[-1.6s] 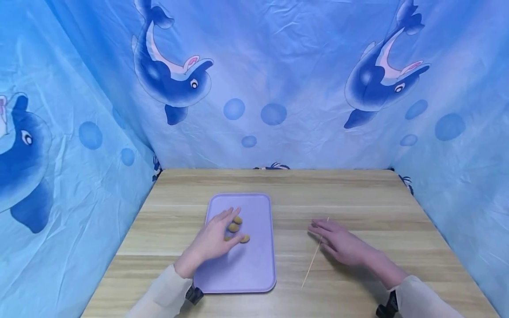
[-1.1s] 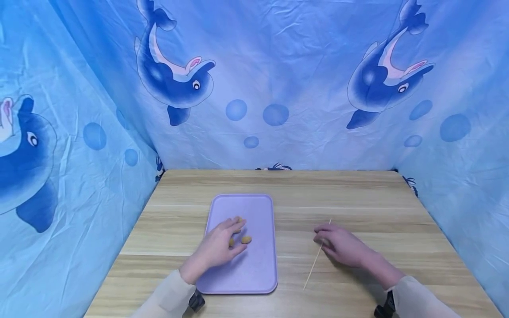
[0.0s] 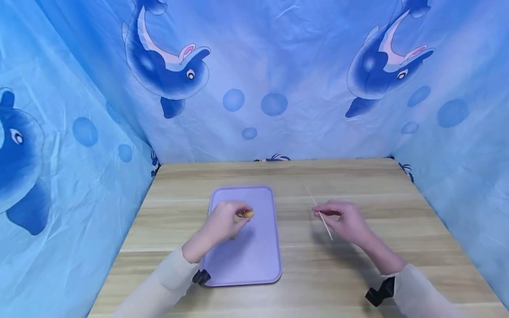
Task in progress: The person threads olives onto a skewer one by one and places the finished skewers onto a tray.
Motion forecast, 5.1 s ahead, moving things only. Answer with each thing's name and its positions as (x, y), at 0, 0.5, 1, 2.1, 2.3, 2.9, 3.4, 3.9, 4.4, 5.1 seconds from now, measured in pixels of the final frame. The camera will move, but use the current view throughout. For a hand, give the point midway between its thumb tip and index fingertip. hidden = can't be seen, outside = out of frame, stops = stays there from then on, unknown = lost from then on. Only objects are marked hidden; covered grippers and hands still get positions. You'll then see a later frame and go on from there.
wooden skewer: (319, 213) (317, 202) (314, 206) (307, 198) (307, 196) (307, 195) (307, 194) (308, 194) (312, 197) (315, 201)
yellow-green olive: (249, 214) (252, 209) (255, 207) (257, 193) (256, 191) (258, 189) (256, 190) (259, 192) (262, 196) (265, 201)
left hand: (247, 217) (250, 213) (252, 210) (252, 196) (251, 195) (251, 193) (250, 195) (257, 196) (259, 200) (262, 203)
right hand: (312, 213) (315, 209) (319, 215) (317, 202) (317, 200) (317, 198) (315, 198) (316, 197) (317, 199) (314, 203)

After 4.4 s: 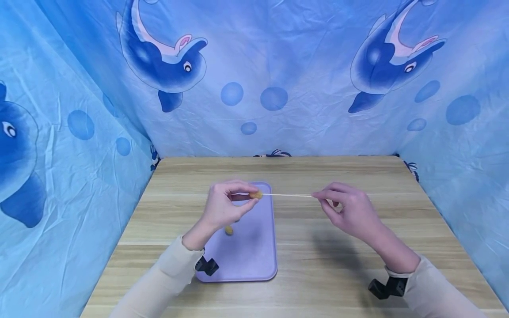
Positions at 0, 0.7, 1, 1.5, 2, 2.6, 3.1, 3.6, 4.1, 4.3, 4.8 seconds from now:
wooden skewer: (308, 196) (311, 201) (312, 201) (311, 199) (311, 200) (311, 201) (311, 204) (311, 206) (309, 207) stops
yellow-green olive: (257, 194) (260, 199) (259, 200) (259, 199) (259, 201) (261, 204) (261, 207) (263, 209) (263, 210) stops
left hand: (253, 198) (257, 201) (258, 201) (257, 202) (256, 204) (258, 207) (257, 210) (259, 213) (258, 214) (258, 215) (261, 217)
right hand: (314, 199) (311, 202) (310, 202) (309, 201) (308, 201) (308, 203) (308, 206) (302, 210) (301, 211) stops

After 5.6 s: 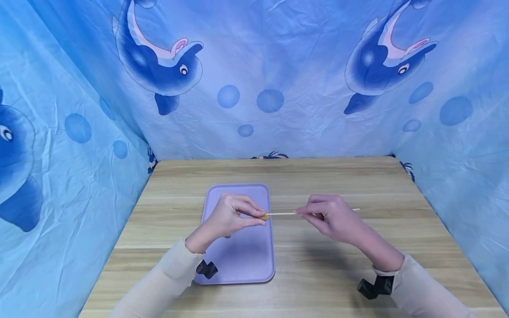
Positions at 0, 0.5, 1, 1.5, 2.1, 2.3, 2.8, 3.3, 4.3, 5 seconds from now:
wooden skewer: (305, 212) (303, 203) (300, 205) (295, 209) (296, 202) (298, 205) (300, 206) (295, 205) (289, 199) (292, 199)
yellow-green olive: (265, 217) (262, 199) (261, 202) (269, 208) (272, 199) (275, 202) (275, 203) (276, 204) (270, 200) (280, 200)
left hand: (261, 221) (253, 199) (251, 201) (257, 205) (261, 197) (264, 200) (264, 202) (259, 200) (252, 196) (259, 200)
right hand: (295, 217) (294, 206) (292, 208) (287, 210) (275, 204) (268, 204) (266, 206) (267, 207) (277, 203) (270, 203)

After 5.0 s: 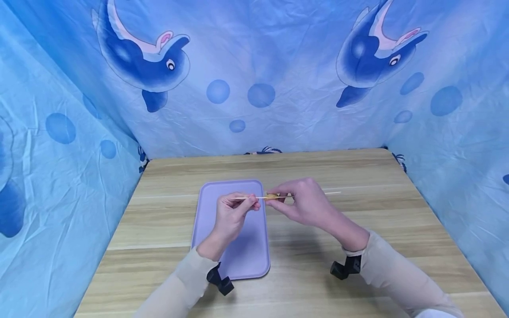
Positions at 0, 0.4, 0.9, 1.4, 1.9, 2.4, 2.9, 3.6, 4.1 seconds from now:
yellow-green olive: (273, 197) (274, 196) (277, 196) (281, 196) (283, 196) (283, 195) (283, 195) (287, 195) (290, 192)
right hand: (263, 201) (264, 201) (268, 201) (273, 204) (274, 202) (277, 203) (278, 202) (279, 198) (281, 196)

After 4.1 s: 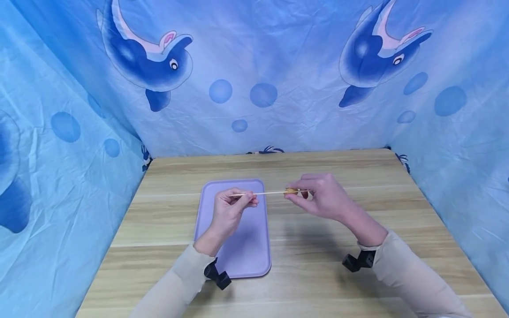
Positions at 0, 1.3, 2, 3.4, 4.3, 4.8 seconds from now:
wooden skewer: (282, 192) (285, 194) (283, 190) (298, 192) (294, 191) (294, 191)
yellow-green olive: (291, 192) (297, 193) (295, 192) (310, 195) stops
yellow-green olive: hidden hidden (234, 208) (239, 187) stops
left hand: (247, 195) (250, 196) (241, 193) (236, 190) stops
right hand: (282, 195) (287, 197) (302, 196) (317, 199) stops

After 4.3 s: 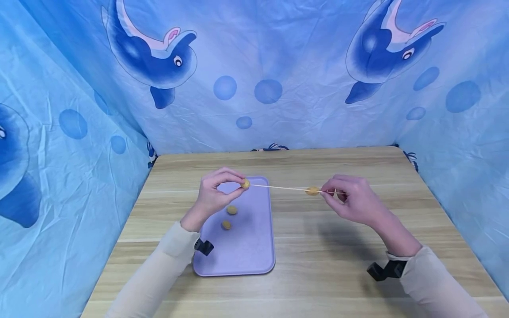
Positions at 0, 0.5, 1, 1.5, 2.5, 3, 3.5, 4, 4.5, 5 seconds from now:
wooden skewer: (299, 189) (299, 189) (299, 191) (298, 192) (296, 187) (295, 189) (293, 193) (291, 195) stops
yellow-green olive: (313, 191) (312, 192) (314, 192) (312, 193) (311, 184) (312, 188) (309, 189) (306, 192) (303, 193) (300, 194)
yellow-green olive: (246, 184) (246, 186) (248, 187) (250, 190) (252, 189) (253, 192) (253, 194) (255, 197) (258, 199) (259, 201)
left hand: (240, 187) (241, 189) (243, 190) (247, 194) (245, 191) (248, 195) (248, 197) (249, 200) (252, 202) (254, 205)
right hand: (320, 195) (320, 196) (322, 196) (320, 198) (318, 192) (319, 196) (317, 198) (313, 200) (310, 202) (308, 203)

